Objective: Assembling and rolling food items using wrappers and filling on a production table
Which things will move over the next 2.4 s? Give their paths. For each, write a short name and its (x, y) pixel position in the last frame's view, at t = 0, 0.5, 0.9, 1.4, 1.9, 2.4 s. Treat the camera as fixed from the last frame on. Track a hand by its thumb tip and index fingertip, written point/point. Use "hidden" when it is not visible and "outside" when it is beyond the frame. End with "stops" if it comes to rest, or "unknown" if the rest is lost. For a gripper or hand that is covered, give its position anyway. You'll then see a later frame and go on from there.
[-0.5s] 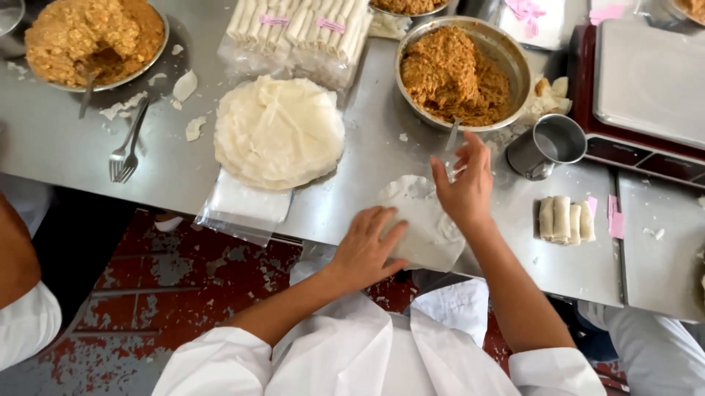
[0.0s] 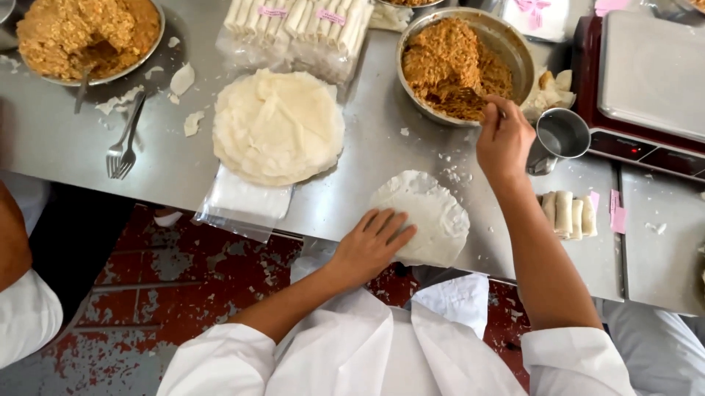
metal fork: (485, 101) (492, 120) (470, 222) (443, 119) stops
thin round white wrapper: (422, 218) (422, 218) (422, 218) (421, 202) (418, 214) (412, 217)
dollop of orange filling: hidden (435, 108) (411, 236) (416, 234) (420, 233) (425, 231)
left hand: (391, 250)/(414, 227) (389, 241)/(407, 234) (398, 252)/(394, 253) (417, 213)/(415, 207) (398, 237)/(400, 236) (383, 224)/(386, 224)
right hand: (493, 104)/(485, 100) (526, 119)/(507, 119) (496, 210)/(485, 215) (435, 201)/(437, 198) (417, 251)/(421, 243) (442, 248)/(439, 231)

